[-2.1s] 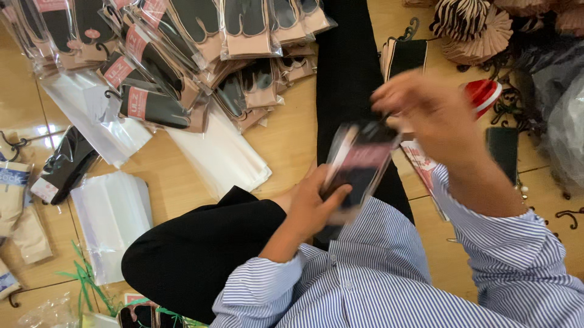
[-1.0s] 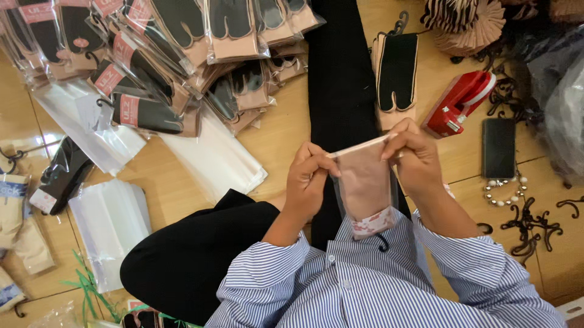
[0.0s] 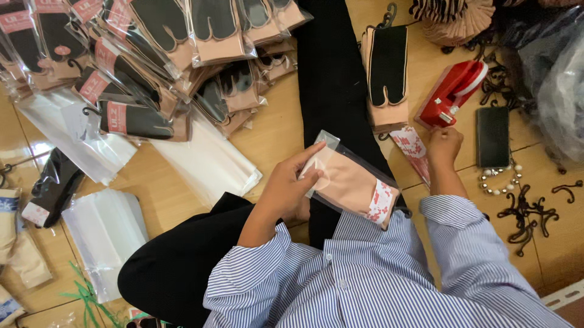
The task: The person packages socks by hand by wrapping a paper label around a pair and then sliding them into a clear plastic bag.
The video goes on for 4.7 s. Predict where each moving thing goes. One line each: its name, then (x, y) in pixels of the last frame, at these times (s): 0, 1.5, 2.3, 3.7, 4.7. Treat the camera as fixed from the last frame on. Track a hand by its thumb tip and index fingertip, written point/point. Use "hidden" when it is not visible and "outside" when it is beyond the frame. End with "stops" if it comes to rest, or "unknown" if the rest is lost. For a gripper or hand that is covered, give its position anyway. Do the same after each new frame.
bagged pair of black and beige socks: (351, 182) (221, 27) stops
pair of black and beige split-toe socks: (387, 76) (379, 169) (344, 196) (359, 193) (353, 192)
pink and white floral paper label: (412, 150) (412, 150) (417, 160) (339, 174) (347, 175)
left hand: (319, 173)/(325, 142) (375, 153)/(347, 103) (337, 169)/(326, 158) (340, 167)/(330, 167) (345, 183)/(344, 178)
right hand: (443, 128)/(438, 132) (384, 175)/(397, 145) (434, 179)/(442, 176) (363, 171)/(382, 139) (449, 119)/(456, 118)

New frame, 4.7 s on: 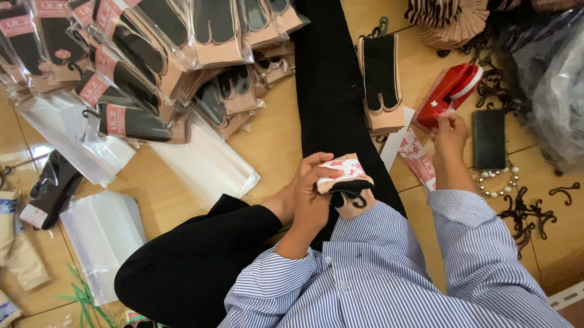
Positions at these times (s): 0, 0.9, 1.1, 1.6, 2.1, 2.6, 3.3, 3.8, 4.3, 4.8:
pair of black and beige split-toe socks: (347, 185) (338, 179) (342, 175) (370, 169) (350, 185) (336, 194) (310, 167) (297, 166) (296, 178) (331, 192)
pink and white floral paper label: (343, 171) (335, 180) (345, 184) (358, 138) (335, 173) (321, 182) (293, 139) (278, 141) (269, 142) (326, 175)
clear plastic bag: hidden (203, 161) (203, 161) (209, 163) (236, 142) (282, 148) (282, 123) (289, 158) (293, 179) (329, 191)
left hand: (341, 179)/(339, 174) (341, 197)/(342, 188) (319, 194)/(302, 156) (190, 180)/(182, 185) (224, 157)/(211, 155) (282, 155)/(268, 141) (314, 171)/(301, 157) (287, 160)/(309, 156) (279, 156)/(296, 152) (337, 173)/(325, 158)
right hand: (445, 116)/(452, 115) (361, 172)/(350, 140) (362, 186)/(354, 166) (366, 139)/(371, 138) (357, 173)/(347, 140) (342, 176)/(341, 151) (332, 192)/(336, 144) (315, 171)/(315, 166) (313, 216)/(330, 220) (327, 163)/(323, 126)

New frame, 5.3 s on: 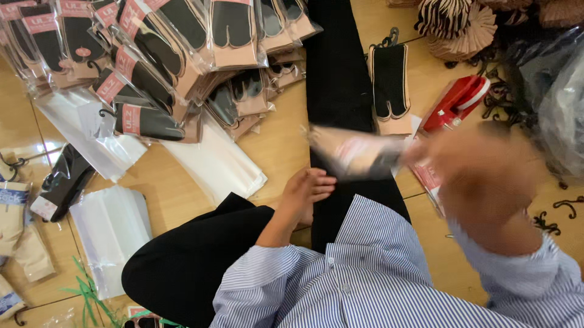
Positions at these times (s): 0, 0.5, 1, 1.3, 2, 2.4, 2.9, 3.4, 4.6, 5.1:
pair of black and beige split-toe socks: (358, 155) (359, 191) (366, 189) (361, 192) (361, 187) (289, 93) (197, 31) stops
pair of black and beige split-toe socks: (391, 87) (391, 87) (391, 87) (391, 87) (391, 87) (391, 87) (390, 90) (364, 200) (352, 203) (351, 202)
pink and white floral paper label: (349, 202) (363, 228) (378, 222) (383, 221) (381, 217) (283, 109) outside outside hidden hidden
pink and white floral paper label: (427, 178) (427, 178) (427, 178) (427, 178) (427, 178) (427, 178) (427, 178) (427, 178) (347, 166) (342, 174)
clear plastic bag: (356, 155) (357, 183) (366, 189) (361, 190) (361, 185) (289, 93) (197, 31) stops
left hand: (312, 177)/(317, 177) (344, 169)/(344, 156) (328, 159)/(331, 141) (339, 165)/(337, 151) (337, 161)/(332, 143) (281, 128)/(266, 103) (245, 105)/(240, 71) (357, 159)/(343, 138) (347, 185)/(337, 163) (348, 180)/(336, 175)
right hand: (440, 150)/(425, 163) (383, 142)/(375, 150) (389, 147)/(377, 164) (442, 125)/(446, 121) (408, 135)/(408, 114) (389, 87)/(391, 71) (396, 55)/(410, 47) (373, 215)/(367, 187) (369, 185)/(374, 177) (371, 174)/(372, 157)

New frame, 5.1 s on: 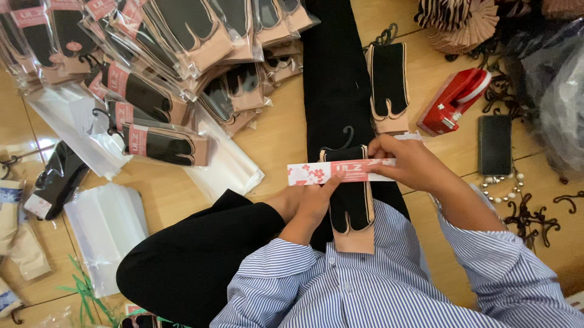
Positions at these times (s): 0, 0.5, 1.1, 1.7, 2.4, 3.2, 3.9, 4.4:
pair of black and beige split-toe socks: (349, 198) (352, 196) (356, 193) (359, 194) (353, 178) (343, 183) (373, 171) (356, 188)
pink and white floral paper label: (339, 170) (341, 169) (339, 174) (359, 173) (355, 169) (332, 190) (360, 142) (336, 183)
clear plastic bag: hidden hidden hidden hidden (222, 164) (222, 164) (220, 164) (239, 162)
left hand: (346, 176)/(334, 170) (348, 166)/(330, 159) (345, 162)/(332, 168) (350, 180)/(339, 161) (344, 184)/(345, 177) (325, 195)/(318, 169) (194, 177)/(184, 182) (229, 171)/(216, 168)
right hand: (369, 169)/(371, 152) (369, 164)/(375, 143) (358, 169)/(378, 139) (365, 174)/(388, 141) (447, 130)/(451, 132) (366, 191)/(355, 166) (378, 143)/(379, 138) (364, 179)/(356, 146)

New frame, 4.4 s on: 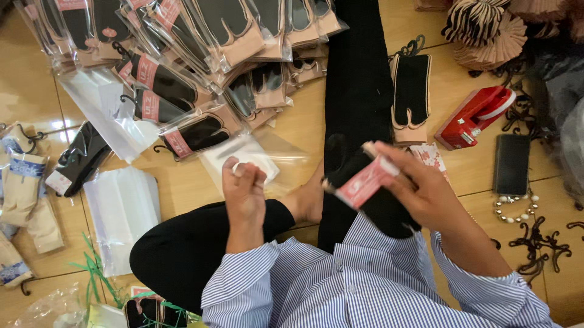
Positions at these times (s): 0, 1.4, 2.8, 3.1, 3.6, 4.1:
pair of black and beige split-toe socks: (376, 191) (332, 170) (346, 193) (370, 167) (351, 174) (381, 185)
pink and white floral paper label: (365, 181) (307, 137) (347, 176) (380, 144) (355, 213) (382, 222)
clear plastic bag: (260, 157) (312, 135) (348, 193) (372, 168) (354, 164) (386, 183)
left hand: (248, 165)/(236, 161) (321, 162)/(328, 153) (352, 184)/(340, 170) (347, 195)/(345, 182) (344, 165)/(340, 153) (345, 156)/(357, 168)
right hand: (384, 183)/(379, 150) (347, 198)/(347, 188) (360, 145)/(352, 128) (419, 87)/(423, 86) (376, 207)/(379, 187) (414, 149)/(403, 154)

